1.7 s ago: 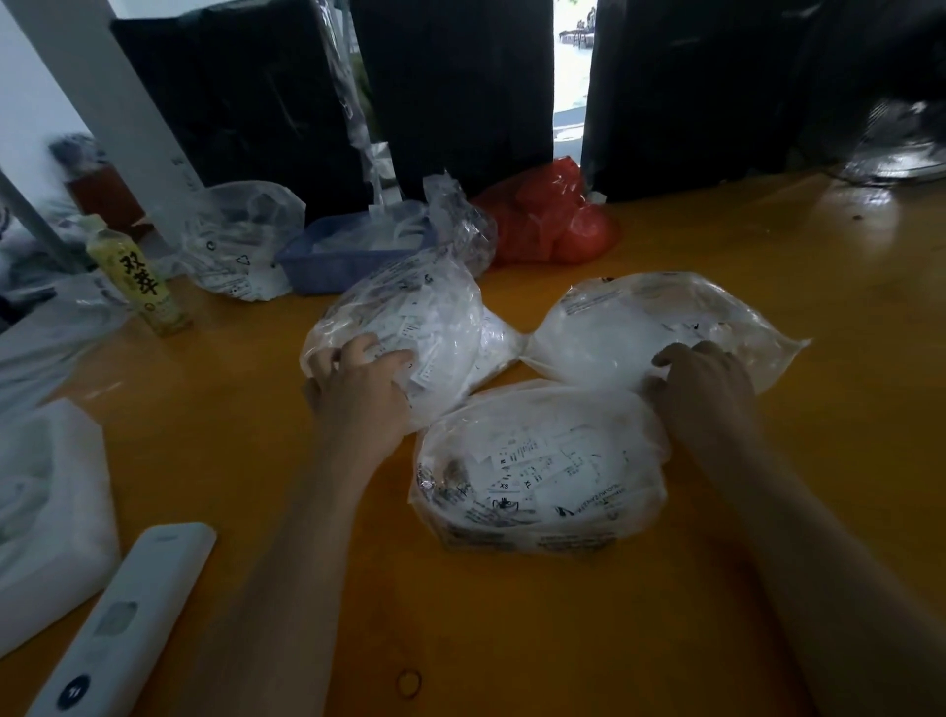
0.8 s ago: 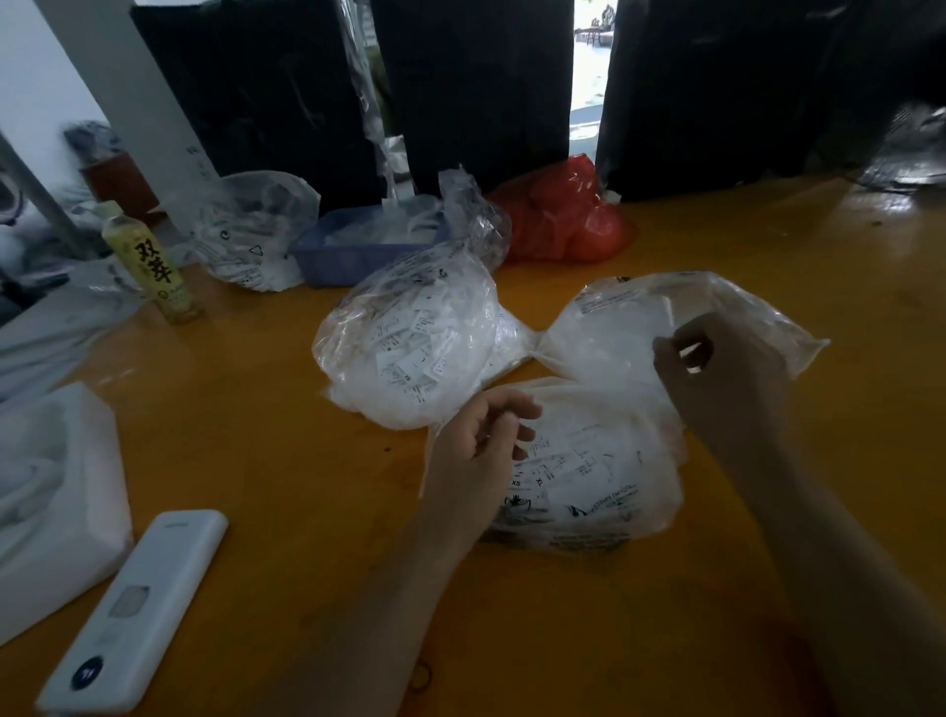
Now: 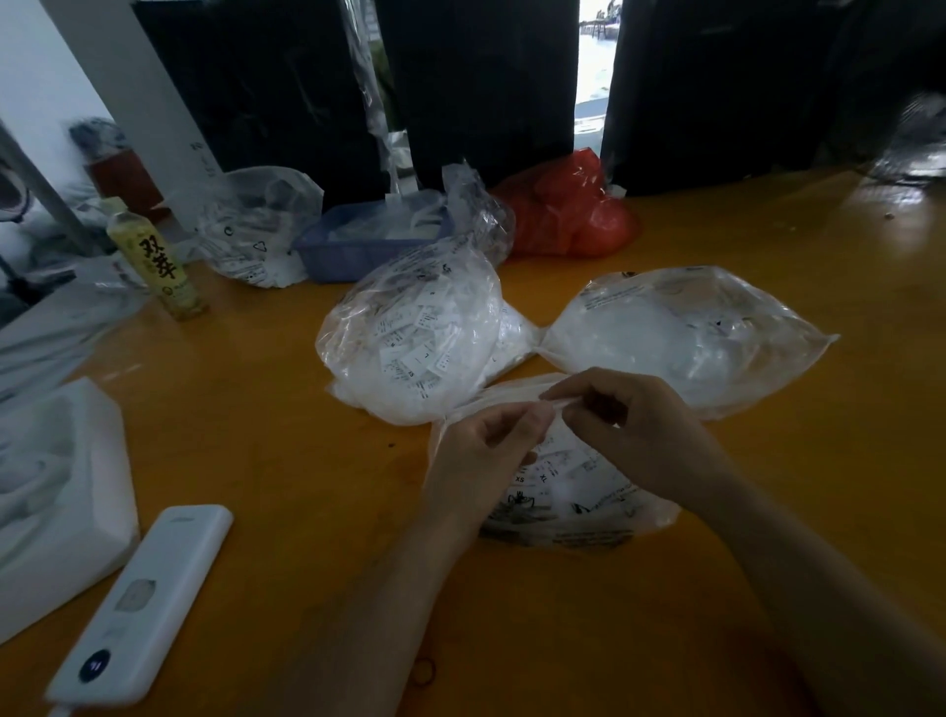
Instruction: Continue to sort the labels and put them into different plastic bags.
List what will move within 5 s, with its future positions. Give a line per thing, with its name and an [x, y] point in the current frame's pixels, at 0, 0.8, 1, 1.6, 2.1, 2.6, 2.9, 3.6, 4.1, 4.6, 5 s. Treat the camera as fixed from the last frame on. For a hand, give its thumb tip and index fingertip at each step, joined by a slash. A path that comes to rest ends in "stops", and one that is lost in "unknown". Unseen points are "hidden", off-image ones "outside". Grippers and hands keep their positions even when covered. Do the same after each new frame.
small clear plastic pouch: [553, 409] [548, 419] [558, 409] [538, 426] [529, 417] [511, 424] [500, 408] [521, 413] [529, 417] [544, 429] [546, 410]
white printed label: hidden hidden hidden hidden hidden hidden [600, 411] [598, 362] [582, 383] [552, 420] [548, 409]
left hand: [545, 399]/[550, 407] [545, 422]/[534, 399] [537, 417]/[543, 404] [524, 409]/[538, 417] [521, 398]/[524, 408] [511, 397]/[518, 401] [514, 408]/[509, 396] [531, 404]/[542, 399] [536, 402]/[545, 401] [530, 409]/[542, 406] [531, 410]/[532, 385]
right hand: [568, 407]/[547, 398] [568, 388]/[544, 404] [580, 367]/[567, 405] [566, 394]/[558, 407] [555, 404]/[557, 429] [549, 441]/[545, 433] [571, 411]/[571, 416] [609, 363]/[606, 353] [590, 380]/[586, 375] [570, 397]/[570, 383] [575, 393]/[573, 380]

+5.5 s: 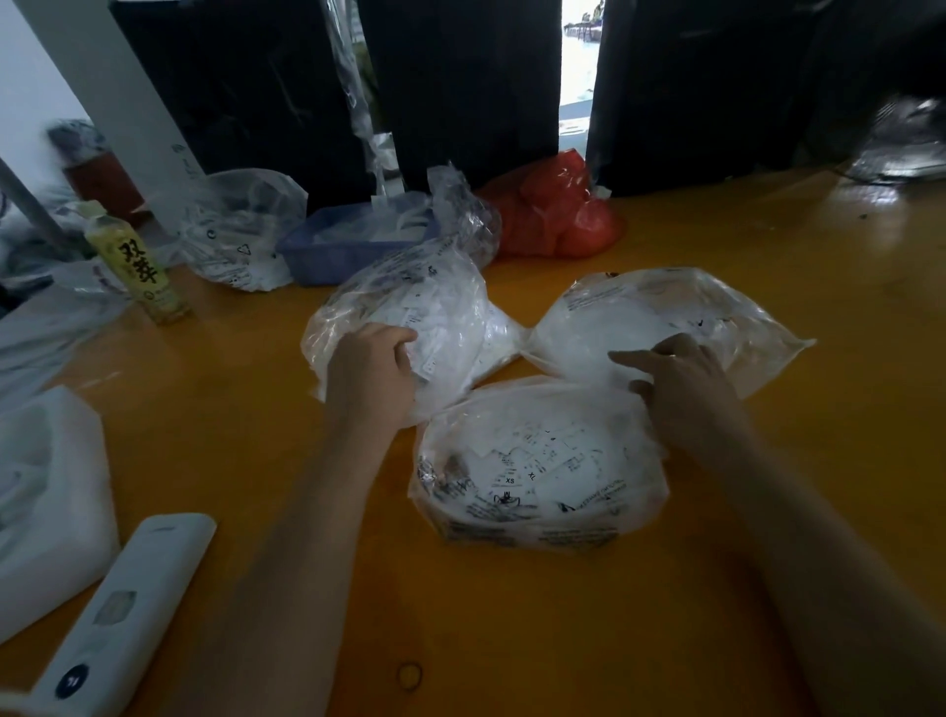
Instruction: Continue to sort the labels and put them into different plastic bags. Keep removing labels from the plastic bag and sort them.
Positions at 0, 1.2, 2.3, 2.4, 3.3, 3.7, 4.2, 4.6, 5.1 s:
small clear plastic pouch: hidden [529, 397] [490, 404] [493, 407] [497, 411] [496, 414] [509, 418] [514, 422] [517, 430]
white printed label: hidden hidden hidden hidden [579, 413] [562, 383] [570, 377] [550, 400] [523, 424]
left hand: [395, 342]/[408, 325] [529, 402]/[525, 379] [493, 403]/[496, 396] [492, 403]/[498, 397] [491, 403]/[497, 395] [498, 405]/[501, 400] [519, 416]/[520, 405] stops
right hand: [633, 384]/[617, 349] [564, 384]/[556, 408] [531, 475]/[527, 430] [534, 468]/[528, 434] [553, 412]/[557, 418] [569, 381]/[580, 351] [577, 374]/[574, 367] [557, 394]/[555, 384] [537, 409]/[537, 400]

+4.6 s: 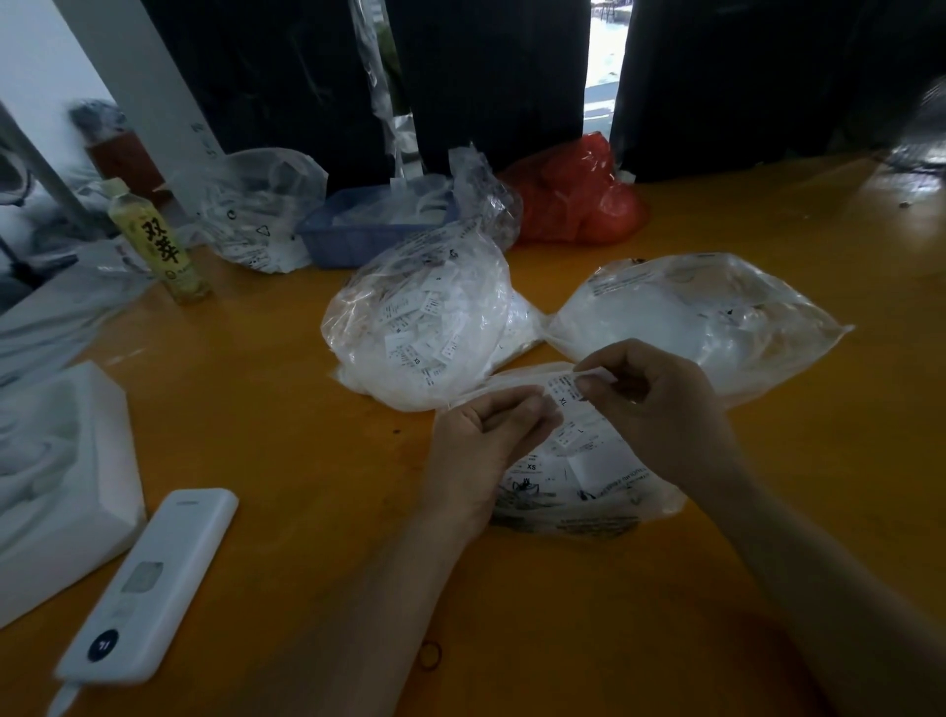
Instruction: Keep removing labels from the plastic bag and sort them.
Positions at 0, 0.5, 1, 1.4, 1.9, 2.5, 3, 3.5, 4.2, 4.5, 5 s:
small clear plastic pouch: [538, 408] [541, 416] [549, 394] [427, 319] hidden hidden hidden hidden hidden hidden hidden
white printed label: [575, 387] [547, 410] [553, 391] [427, 319] hidden hidden hidden hidden hidden hidden hidden
small clear plastic pouch: hidden hidden hidden hidden hidden [556, 401] [551, 418] [513, 400] [517, 402] [513, 407] [527, 404]
white printed label: hidden hidden hidden hidden hidden hidden hidden hidden hidden [580, 369] [602, 359]
left hand: [546, 398]/[547, 388] [540, 397]/[541, 387] [535, 393]/[531, 361] [403, 315]/[411, 292] [420, 303]/[438, 280] [562, 390]/[555, 374] [548, 397]/[545, 399] [517, 384]/[517, 382] [516, 385]/[521, 386] [522, 390]/[533, 382] [540, 388]/[544, 382]
right hand: [582, 381]/[580, 371] [561, 395]/[562, 386] [585, 374]/[573, 363] [690, 362]/[684, 337] [711, 330]/[706, 332] [572, 399]/[563, 389] [562, 396]/[562, 409] [562, 393]/[564, 415] [584, 387]/[586, 398] [601, 356]/[608, 350] [606, 358]/[591, 335]

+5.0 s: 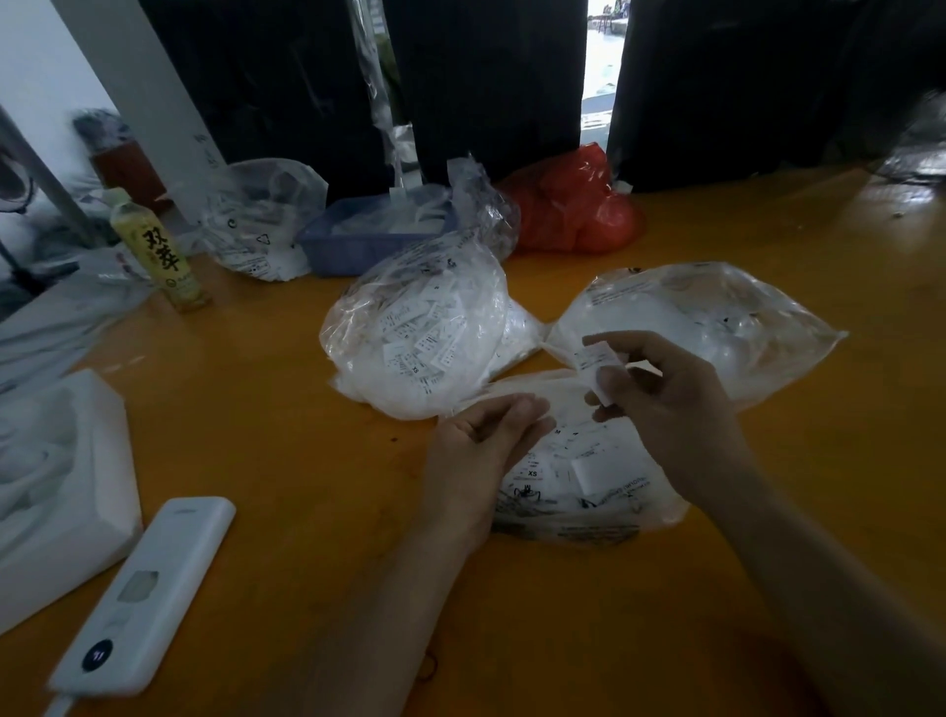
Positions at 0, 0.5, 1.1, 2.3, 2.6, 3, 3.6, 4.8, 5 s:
small clear plastic pouch: [523, 412] [536, 416] [547, 427] [536, 428] [547, 402] [416, 312] hidden hidden hidden
white printed label: [597, 368] [578, 382] [562, 411] [536, 428] [548, 399] [416, 312] hidden hidden hidden
left hand: [535, 397]/[540, 391] [544, 411]/[549, 398] [542, 412]/[547, 401] [532, 402]/[534, 389] [548, 410]/[544, 381] [408, 314]/[408, 287] [451, 322]/[462, 309] [519, 401]/[537, 386] [522, 403]/[531, 391]
right hand: [602, 368]/[587, 344] [598, 369]/[586, 354] [579, 392]/[564, 361] [549, 411]/[545, 400] [582, 384]/[573, 376] [689, 354]/[684, 336] [672, 367]/[673, 359] [667, 335]/[667, 327] [687, 347]/[692, 338]

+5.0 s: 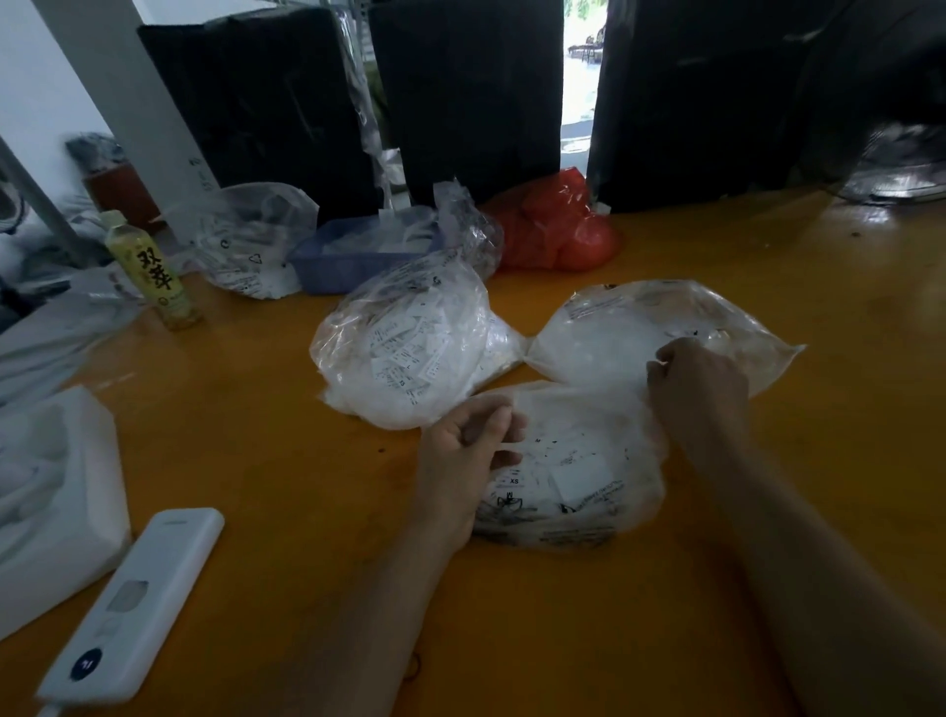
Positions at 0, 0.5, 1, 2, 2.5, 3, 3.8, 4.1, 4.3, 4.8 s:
small clear plastic pouch: [503, 429] [486, 426] [501, 425] [501, 432] [512, 431] [519, 437] stops
white printed label: hidden hidden [604, 391] [566, 384] [554, 399] [543, 415] [550, 413] [551, 409] [548, 408] [543, 415]
left hand: [502, 411]/[511, 400] [513, 412]/[508, 410] [512, 424]/[508, 408] [516, 418]/[512, 409] [519, 422]/[514, 409] [517, 415]/[521, 409] [523, 416]/[518, 404] [517, 414]/[518, 405] stops
right hand: [657, 357]/[663, 349] [569, 485]/[568, 453] [578, 396]/[575, 389] [575, 387]/[567, 364] [566, 398]/[553, 385] [560, 405]/[543, 391] [564, 404]/[554, 386] [568, 396]/[559, 382] [566, 398]/[557, 385] [560, 407]/[556, 397]

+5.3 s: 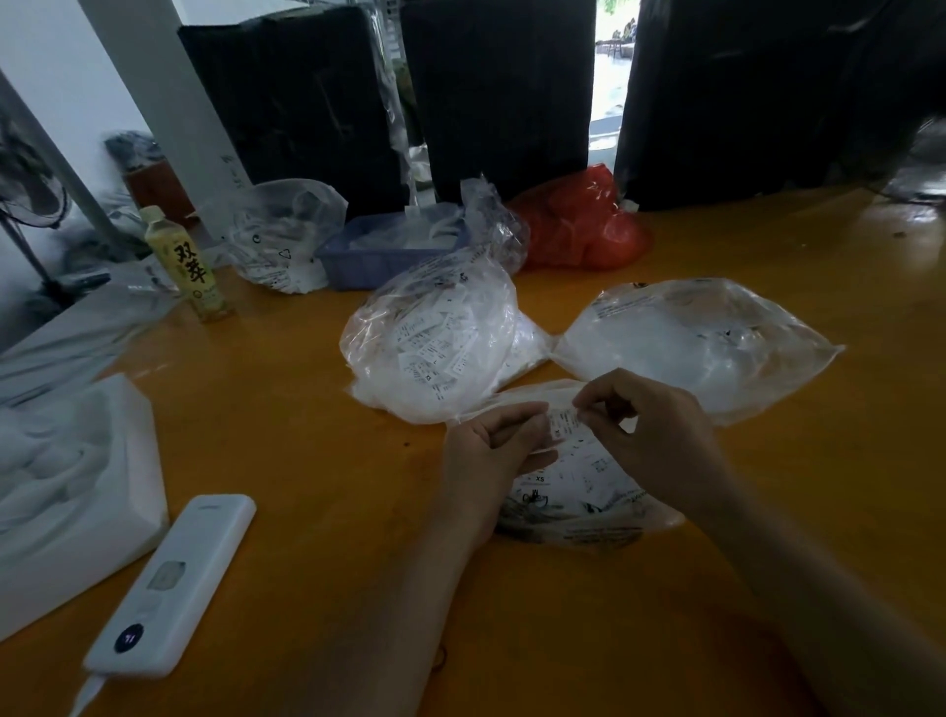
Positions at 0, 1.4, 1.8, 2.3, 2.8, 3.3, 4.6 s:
small clear plastic pouch: [547, 432] [539, 424] [447, 355] [461, 355] hidden hidden hidden
white printed label: [562, 423] [543, 423] [447, 355] [461, 355] hidden hidden hidden
small clear plastic pouch: hidden hidden hidden hidden [574, 390] [545, 413] [517, 420]
left hand: [542, 417]/[546, 404] [545, 410]/[545, 395] [466, 353]/[456, 328] [443, 362]/[458, 336] [561, 386]/[575, 391] [536, 400]/[554, 393] [527, 405]/[531, 400]
right hand: [581, 414]/[575, 403] [564, 416]/[569, 407] [669, 341]/[669, 327] [695, 371]/[688, 371] [589, 389]/[587, 375] [569, 387]/[570, 354] [596, 429]/[604, 434]

